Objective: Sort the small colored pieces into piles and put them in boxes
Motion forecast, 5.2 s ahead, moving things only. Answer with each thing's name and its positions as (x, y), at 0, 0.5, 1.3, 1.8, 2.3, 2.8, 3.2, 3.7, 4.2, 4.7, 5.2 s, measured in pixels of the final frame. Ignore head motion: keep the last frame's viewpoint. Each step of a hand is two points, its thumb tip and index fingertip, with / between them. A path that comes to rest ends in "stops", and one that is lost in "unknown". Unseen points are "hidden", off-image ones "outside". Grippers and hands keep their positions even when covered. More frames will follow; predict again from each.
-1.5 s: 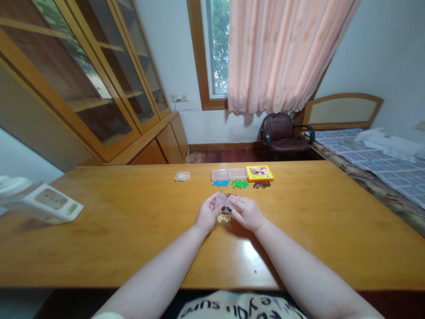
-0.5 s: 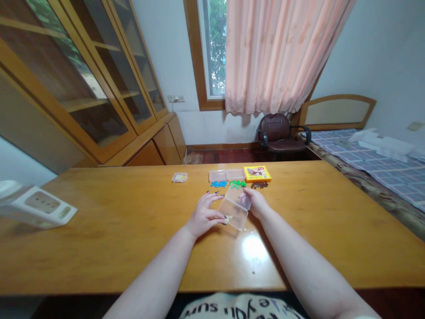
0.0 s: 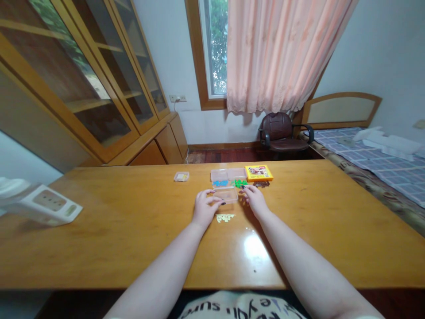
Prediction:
left hand: (222, 202)/(221, 201) (220, 205)/(220, 203) (215, 214)/(217, 215) (213, 212)/(214, 215) (214, 203)/(216, 204) (209, 201)/(211, 201) (215, 214)/(218, 216) (215, 214)/(217, 216) (213, 202)/(215, 202) (213, 209)/(214, 208) (215, 214)/(216, 215)
right hand: (243, 187)/(241, 190) (235, 200)/(234, 201) (237, 214)/(233, 215) (238, 213)/(234, 217) (234, 203)/(232, 203) (236, 211)/(233, 212) (236, 213)/(232, 215) (235, 211)/(234, 213) (234, 204)/(232, 204) (236, 212)/(236, 213) (236, 217)/(235, 216)

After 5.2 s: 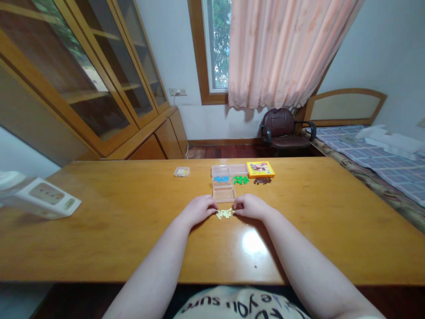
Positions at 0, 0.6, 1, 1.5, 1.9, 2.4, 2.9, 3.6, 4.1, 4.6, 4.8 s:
right hand: (236, 213)/(236, 212) (236, 210)/(236, 212) (236, 207)/(237, 208) (234, 206)/(231, 206) (234, 210)/(229, 212) (233, 204)/(230, 203) (235, 211)/(228, 212) (234, 207)/(232, 209) (233, 199)/(232, 198) (235, 212)/(229, 212) (234, 212)/(228, 214)

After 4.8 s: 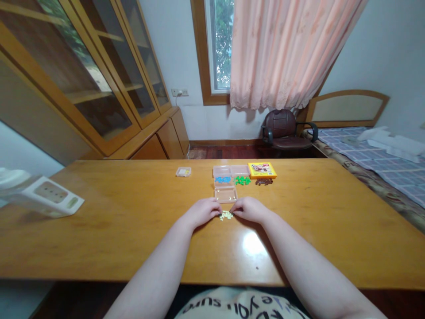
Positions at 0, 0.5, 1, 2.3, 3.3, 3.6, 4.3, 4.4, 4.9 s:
left hand: (220, 212)/(221, 215) (218, 198)/(220, 198) (221, 210)/(224, 211) (219, 202)/(220, 202) (217, 212)/(226, 214) (218, 210)/(223, 211) (218, 209)/(218, 211) (218, 210)/(218, 211) (219, 207)/(222, 206)
right hand: (235, 212)/(230, 214) (235, 211)/(233, 214) (236, 199)/(231, 198) (234, 212)/(231, 215) (232, 211)/(231, 214) (233, 202)/(232, 204) (238, 212)/(237, 213) (238, 217)/(237, 214) (240, 216)/(237, 216)

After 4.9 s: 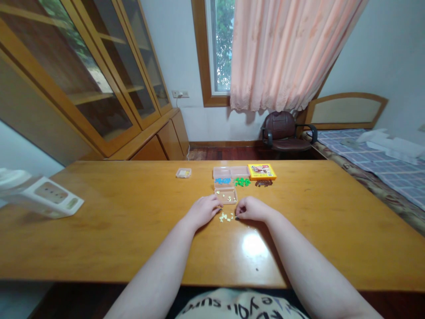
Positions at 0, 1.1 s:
left hand: (220, 208)/(222, 208) (218, 199)/(220, 198)

